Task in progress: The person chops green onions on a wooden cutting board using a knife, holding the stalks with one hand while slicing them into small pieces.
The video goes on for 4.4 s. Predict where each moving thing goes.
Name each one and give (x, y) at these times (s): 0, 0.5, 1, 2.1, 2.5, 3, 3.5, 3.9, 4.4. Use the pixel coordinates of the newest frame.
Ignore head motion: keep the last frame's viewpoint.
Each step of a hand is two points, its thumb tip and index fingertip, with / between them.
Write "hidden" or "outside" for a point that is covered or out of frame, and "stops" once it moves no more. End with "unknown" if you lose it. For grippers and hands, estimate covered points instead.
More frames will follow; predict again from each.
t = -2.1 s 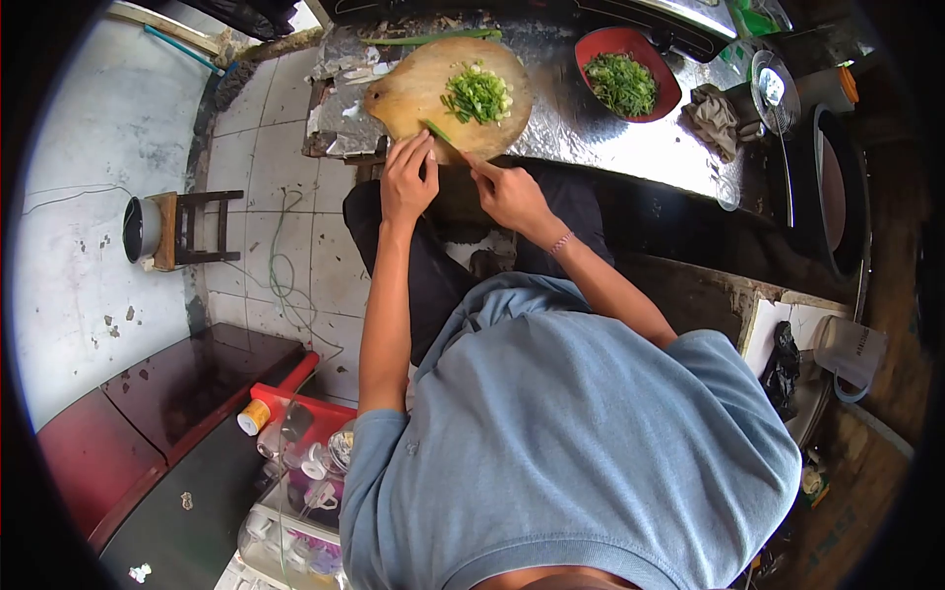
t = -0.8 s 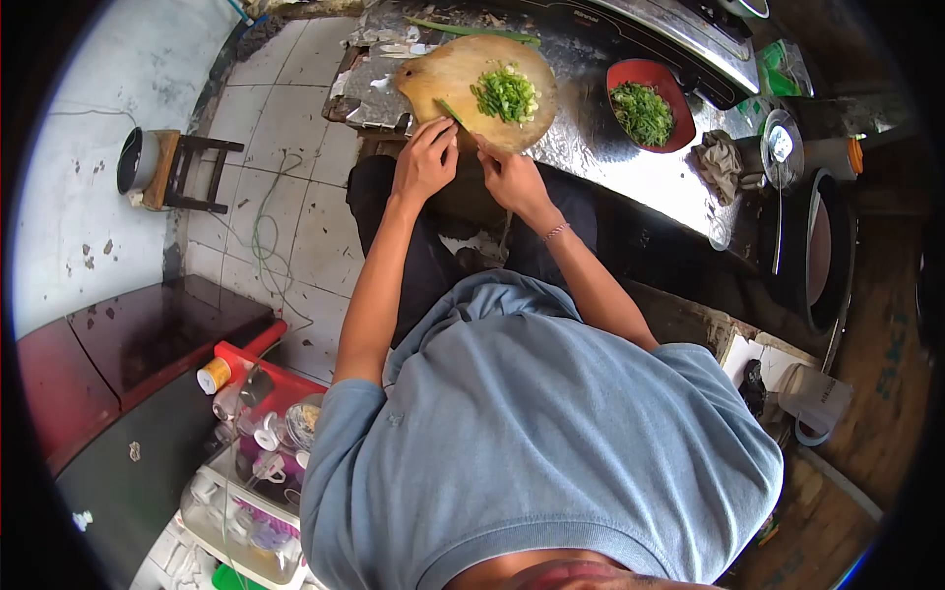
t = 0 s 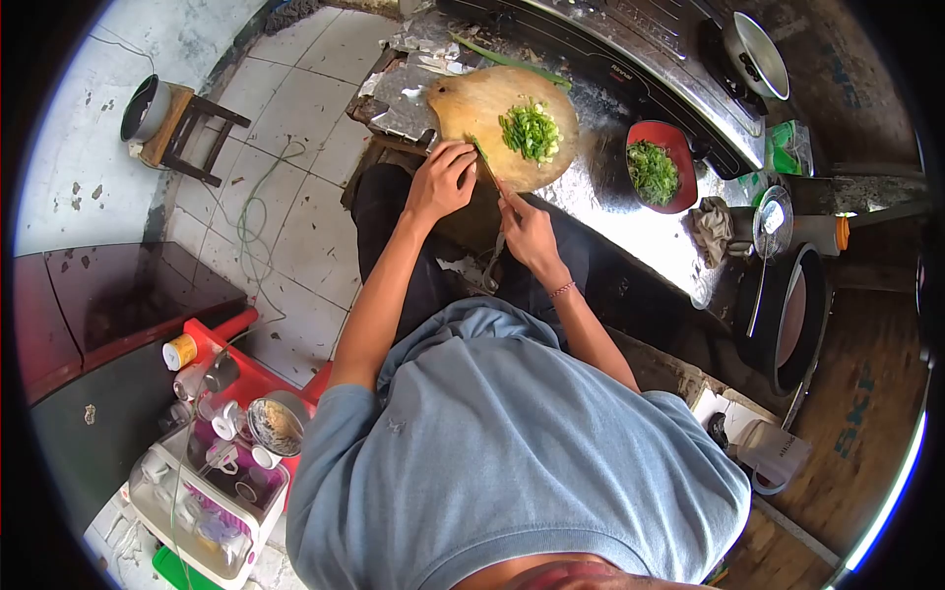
small kitchen knife: (490, 168) (511, 165) (491, 173) (506, 162) (491, 173) (484, 162) (498, 163) (489, 171) (483, 163)
right hand: (503, 204)/(498, 181) (518, 195)/(516, 171) (503, 204)/(500, 181) (519, 195)/(515, 172) (505, 206)/(500, 182) (497, 201)/(493, 177) (511, 198)/(508, 176) (504, 204)/(498, 180) (497, 200)/(491, 177)

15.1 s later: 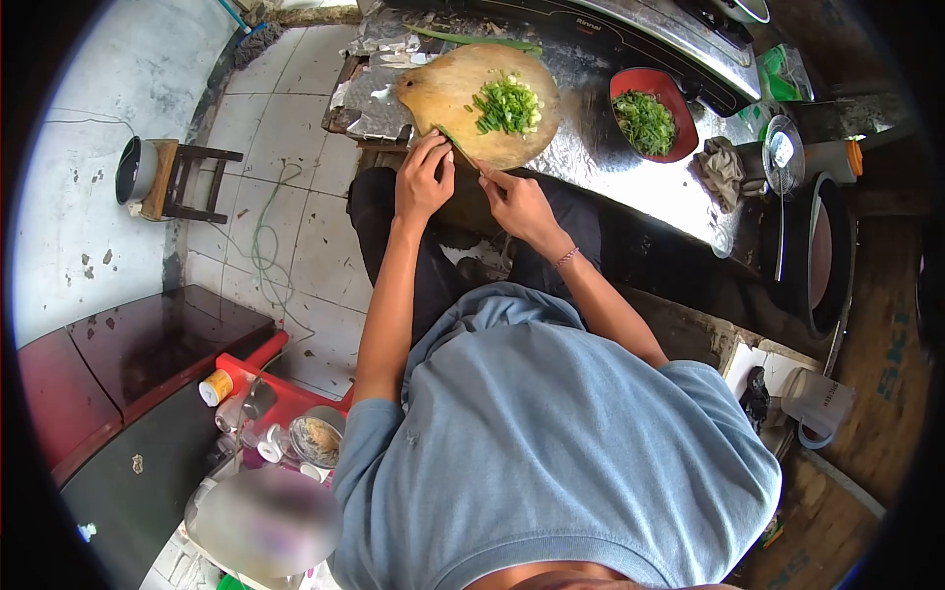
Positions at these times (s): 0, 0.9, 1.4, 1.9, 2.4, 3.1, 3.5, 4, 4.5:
small kitchen knife: (462, 152) (478, 143) (464, 154) (461, 152) (494, 142) (480, 144) (476, 151) (471, 143) (484, 136)
left hand: (448, 153)/(447, 146) (447, 154)/(448, 144) (447, 152)/(446, 145) (446, 154)/(447, 144) (461, 147)/(464, 138) stops
right hand: (484, 183)/(476, 163) (497, 175)/(492, 152) (489, 183)/(481, 166) (483, 181)/(476, 162) (508, 168)/(503, 148) (500, 173)/(495, 150) (494, 186)/(490, 165) (484, 179)/(478, 155) (498, 168)/(494, 149)

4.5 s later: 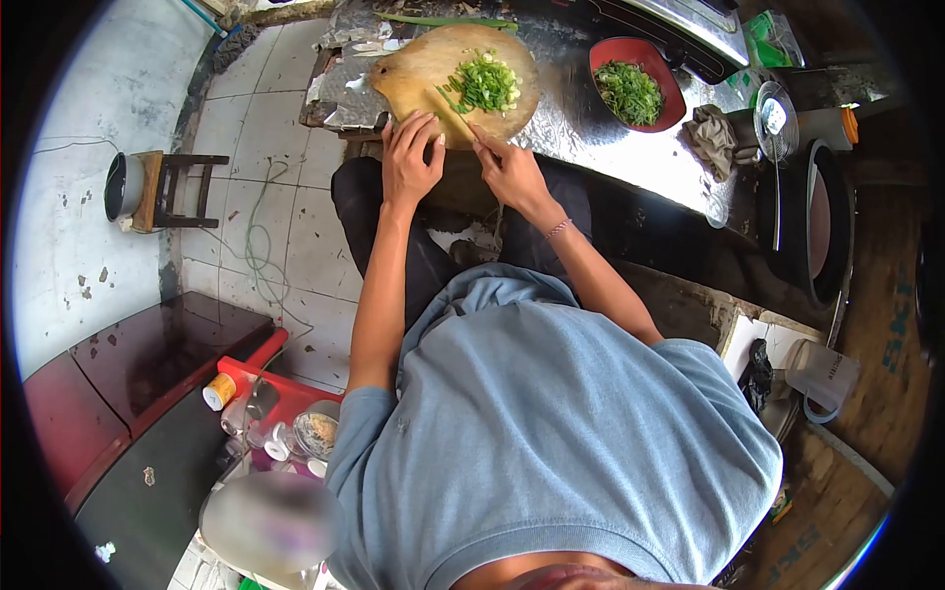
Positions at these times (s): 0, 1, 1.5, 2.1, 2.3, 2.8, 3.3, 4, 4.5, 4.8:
small kitchen knife: (461, 117) (450, 130) (449, 133) (447, 131) (450, 117) (448, 132) (441, 123) (448, 130) (437, 123) (443, 131)
right hand: (477, 148)/(472, 128) (471, 165)/(465, 143) (469, 166)/(464, 145) (468, 161)/(460, 141) (472, 149)/(465, 125) (467, 165)/(460, 147) (461, 147)/(452, 126) (471, 161)/(461, 138) (456, 152)/(446, 130) (468, 167)/(459, 147)

